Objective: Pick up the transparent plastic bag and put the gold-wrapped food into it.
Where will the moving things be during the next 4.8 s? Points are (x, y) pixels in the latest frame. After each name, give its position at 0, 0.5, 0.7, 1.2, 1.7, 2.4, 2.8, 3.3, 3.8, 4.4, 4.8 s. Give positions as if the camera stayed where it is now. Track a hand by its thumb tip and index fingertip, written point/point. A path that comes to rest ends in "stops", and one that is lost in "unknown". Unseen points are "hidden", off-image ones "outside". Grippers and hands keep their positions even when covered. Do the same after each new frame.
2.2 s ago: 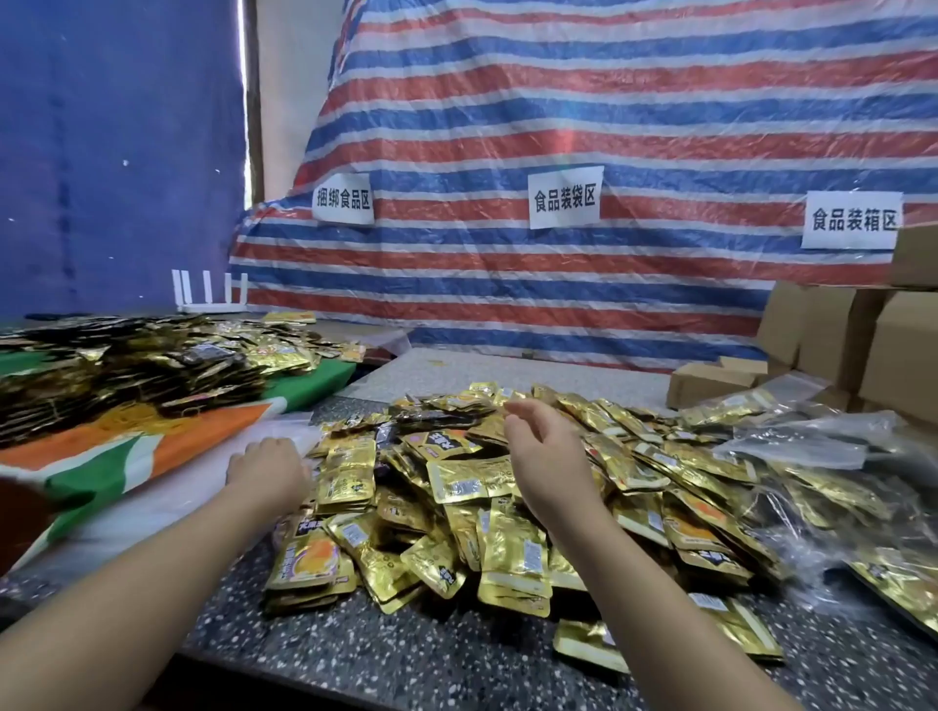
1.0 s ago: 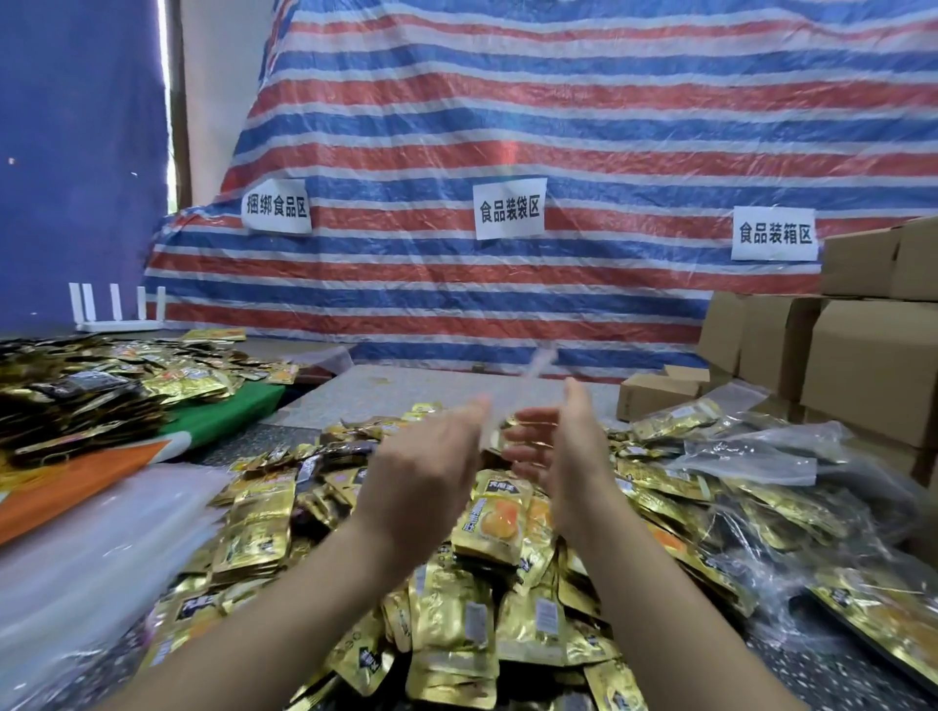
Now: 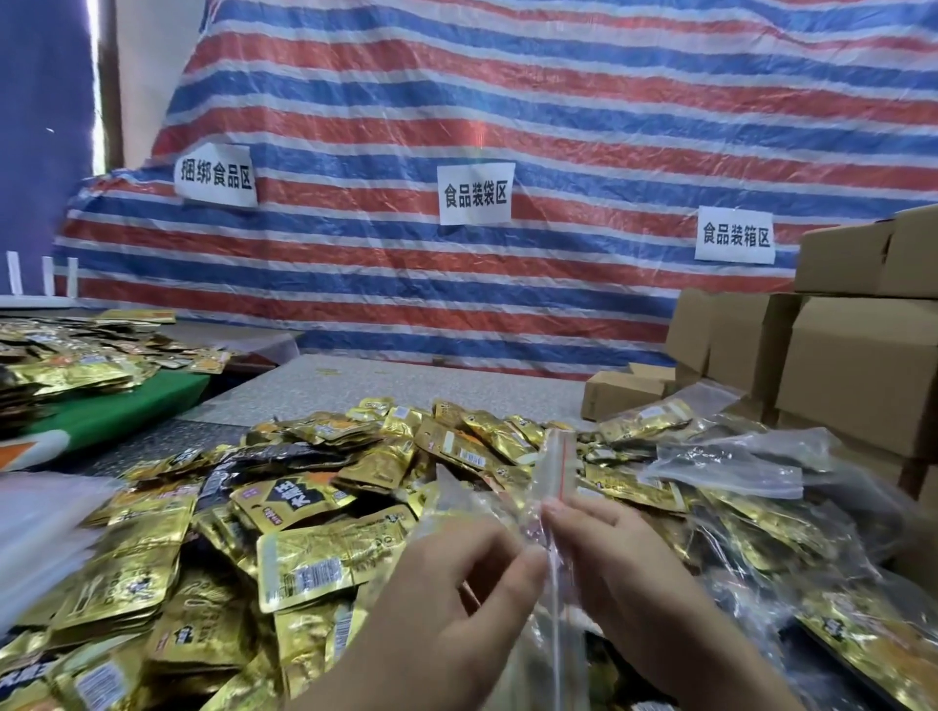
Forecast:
transparent zip bag: (520, 564) (500, 524) (501, 527) (496, 540) (487, 599) (489, 552) (483, 546) (493, 574) (501, 596) (489, 610) (489, 616)
gold snack packet bundle: hidden hidden hidden hidden hidden hidden (533, 501) (586, 484) (588, 450) (568, 530) (575, 551)
left hand: (552, 570)/(522, 582) (542, 599)/(521, 599) (517, 592)/(499, 615) (422, 455)/(419, 510) (469, 485)/(433, 524) (387, 448)/(449, 472) (389, 460)/(425, 487) (408, 465)/(427, 514) (444, 488)/(462, 523) (440, 487)/(477, 511) (447, 492)/(490, 523)
right hand: (531, 512)/(514, 537) (501, 538)/(501, 606) (501, 543)/(505, 605) (587, 491)/(608, 543) (577, 503)/(536, 460) (605, 456)/(573, 505) (510, 502)/(506, 490) (581, 500)/(578, 510) (602, 441)/(566, 430) (562, 519)/(542, 502) (557, 539)/(543, 545)

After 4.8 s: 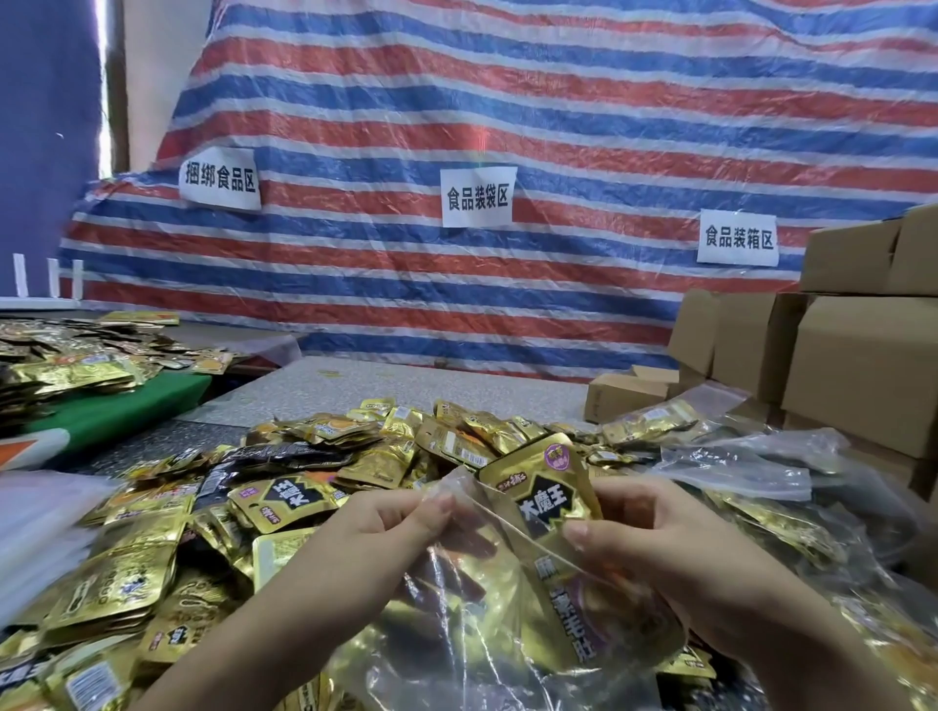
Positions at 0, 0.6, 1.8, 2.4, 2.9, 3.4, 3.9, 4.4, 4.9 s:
transparent zip bag: (491, 616) (501, 631) (458, 574) (431, 568) (415, 569) (438, 589) (452, 605) (443, 608) (437, 615)
gold snack packet bundle: (579, 550) (554, 572) (484, 632) (462, 629) (444, 644) (463, 651) (475, 683) (489, 686) (491, 684)
gold snack packet bundle: hidden hidden hidden hidden (499, 499) (619, 414) (587, 447) (569, 466) (530, 503)
left hand: (448, 490)/(492, 521) (470, 508)/(490, 543) (438, 381)/(459, 412) (381, 409)/(401, 436) (385, 403)/(398, 459) (428, 442)/(442, 467) (446, 472)/(444, 490) (442, 460)/(448, 483) (442, 449)/(462, 484)
right hand: (560, 537)/(546, 544) (538, 561)/(542, 524) (579, 450)/(543, 441) (507, 493)/(509, 512) (454, 506)/(478, 509) (658, 396)/(644, 398) (640, 418)/(619, 408) (591, 433)/(596, 418) (495, 447)/(495, 434)

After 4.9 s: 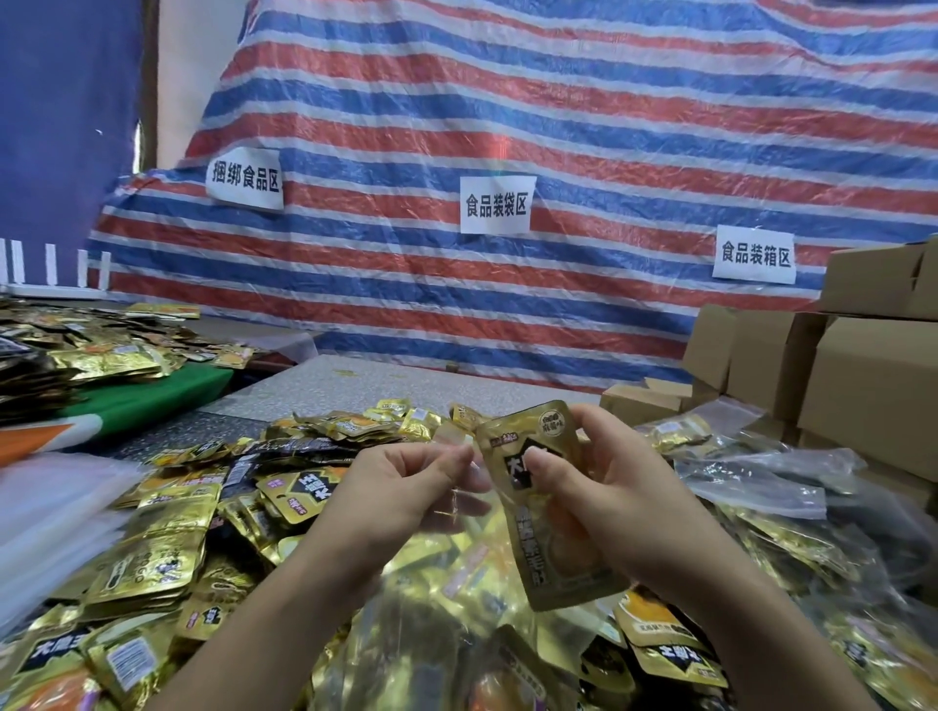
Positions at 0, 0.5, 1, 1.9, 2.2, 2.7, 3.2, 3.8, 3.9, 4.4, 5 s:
transparent zip bag: (462, 608) (485, 619) (473, 593) (533, 508) (539, 483) (519, 504) (542, 470) (559, 481) (558, 481) (553, 494) (550, 495)
gold snack packet bundle: (513, 677) (523, 701) (509, 662) (567, 572) (584, 548) (564, 566) (587, 531) (620, 533) (619, 534) (604, 553) (607, 558)
gold snack packet bundle: (554, 506) (545, 585) (426, 668) (498, 553) (497, 550) (503, 559) (531, 521) (539, 529) (539, 529) (540, 542) (544, 547)
left hand: (471, 450)/(487, 485) (479, 441)/(511, 477) (456, 426)/(492, 464) (495, 312)/(527, 346) (503, 269)/(536, 315) (494, 357)/(524, 381) (532, 344)/(565, 340) (531, 348)/(535, 367) (533, 352)/(541, 372) (546, 367)/(549, 385) (549, 357)/(548, 393)
right hand: (521, 451)/(522, 438) (487, 500)/(513, 539) (566, 542)/(540, 509) (520, 495)/(517, 481) (568, 416)/(547, 443) (611, 354)/(625, 337) (530, 370)/(531, 361) (553, 372)/(559, 390) (545, 367)/(549, 383) (540, 375)/(543, 394) (538, 372)/(539, 387)

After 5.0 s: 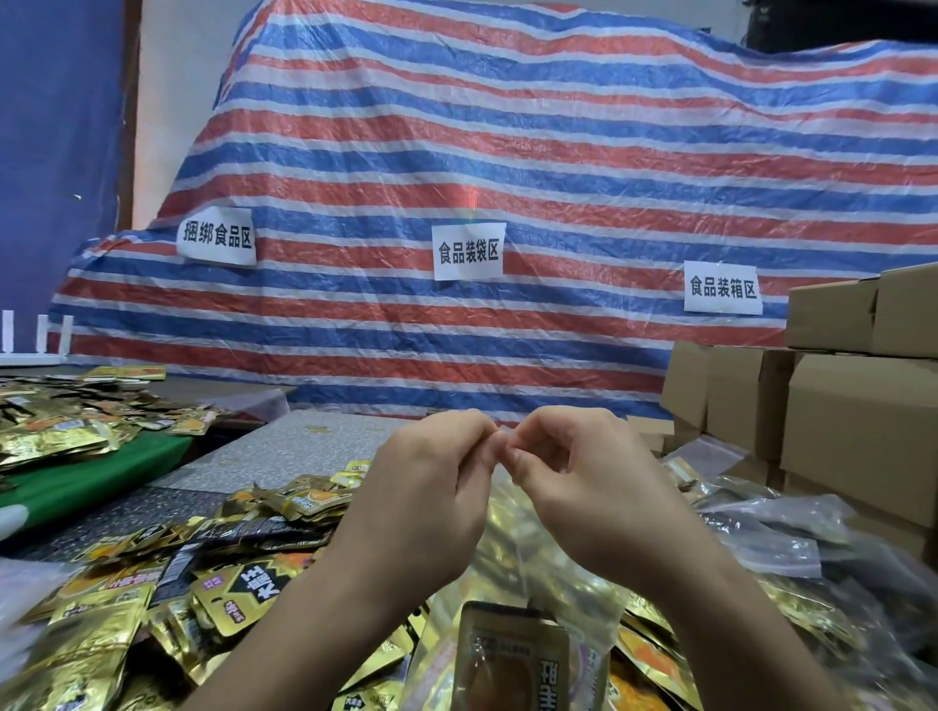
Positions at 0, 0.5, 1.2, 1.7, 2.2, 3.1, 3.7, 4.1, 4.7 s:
transparent zip bag: (513, 594) (538, 584) (554, 597) (558, 595) (562, 591) (566, 588) (548, 606) (653, 431) (707, 532)
gold snack packet bundle: (582, 674) (611, 662) (633, 677) (604, 672) (610, 669) (615, 672) (600, 685) (656, 482) (653, 554)
gold snack packet bundle: (509, 663) (517, 669) (523, 675) (506, 672) (511, 671) (518, 671) (504, 677) (614, 437) (673, 528)
left hand: (504, 431)/(505, 471) (496, 420)/(484, 471) (541, 448)/(546, 484) (514, 424)/(507, 470) (511, 423)/(515, 465) (520, 430)/(540, 457) (521, 418)/(538, 450) (466, 402)/(492, 413) (464, 412)/(498, 442)
right hand: (496, 446)/(497, 463) (564, 477)/(590, 506) (587, 482)/(601, 506) (635, 491)/(650, 514) (682, 511)/(678, 519) (611, 457)/(635, 487) (543, 532)/(531, 549) (703, 394)/(681, 406) (753, 543)/(780, 523)

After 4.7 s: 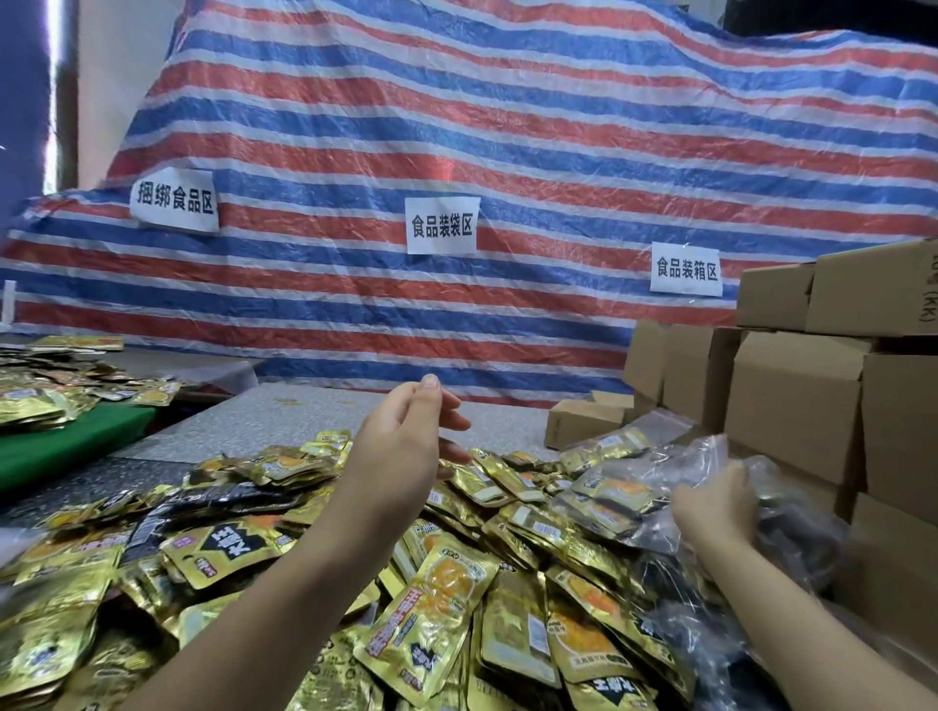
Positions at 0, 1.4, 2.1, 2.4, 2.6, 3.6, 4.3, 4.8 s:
transparent zip bag: (652, 491) (639, 542) stops
gold snack packet bundle: (623, 488) (615, 511) stops
transparent zip bag: hidden outside outside outside (33, 508) (467, 545) (498, 536) (482, 546)
left hand: (428, 378)/(460, 406) (127, 470)/(105, 471) outside (11, 517)/(28, 514) (170, 442)/(186, 449) (494, 621)/(476, 615) (464, 604)/(444, 620) (461, 602)/(453, 618)
right hand: (691, 500)/(715, 482) (381, 454)/(386, 467) (364, 474)/(367, 483) (383, 469)/(377, 484) (383, 455)/(373, 480) (494, 572)/(491, 600) (449, 576)/(441, 641) (449, 584)/(454, 642)

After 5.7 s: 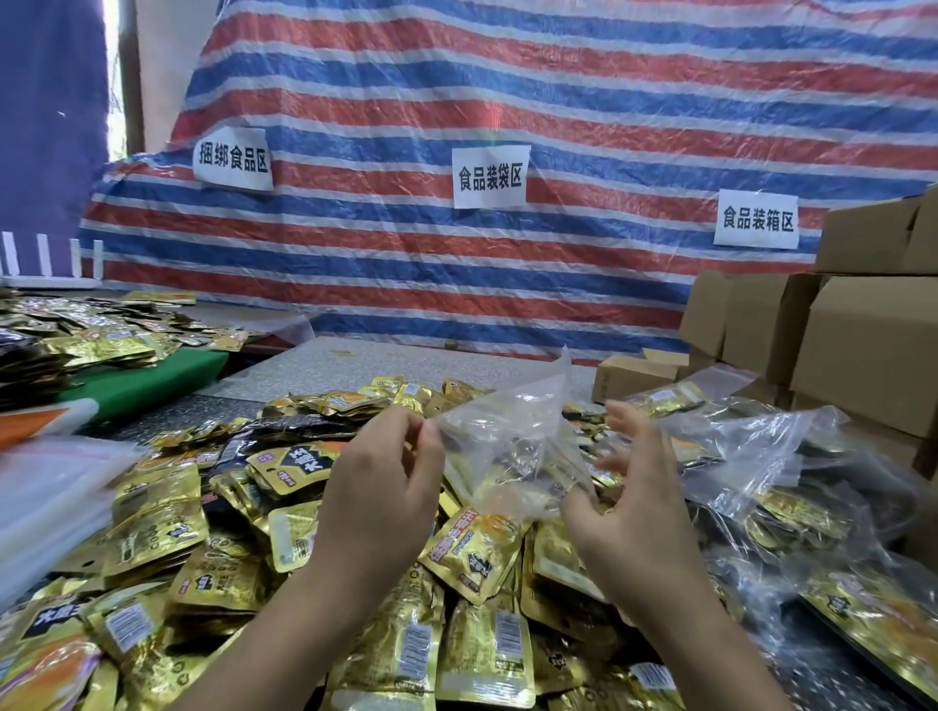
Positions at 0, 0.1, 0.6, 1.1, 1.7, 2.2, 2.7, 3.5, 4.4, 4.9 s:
transparent zip bag: (506, 440) (524, 460) (532, 408) (550, 475) (483, 526) (477, 523) (472, 520) (481, 533) (482, 541) (491, 562)
gold snack packet bundle: (472, 548) (472, 548) (472, 548) (472, 548) (472, 548) (475, 511) (489, 489) (556, 322) (534, 431) (528, 473)
left hand: (432, 419)/(431, 456) (457, 425)/(452, 461) (432, 413)/(471, 411) (435, 295)/(447, 341) (413, 398)/(444, 418) (412, 399)/(435, 413) (396, 390)/(424, 405) (418, 402)/(443, 425) (426, 403)/(458, 422) (434, 406)/(467, 425)
right hand: (565, 490)/(581, 431) (547, 487)/(579, 382) (597, 354)/(586, 391) (623, 304)/(611, 330) (534, 481)/(546, 502) (497, 508)/(519, 471) (490, 460)/(514, 440) (592, 292)/(574, 275) (499, 380)/(481, 382) (492, 427)/(478, 426)

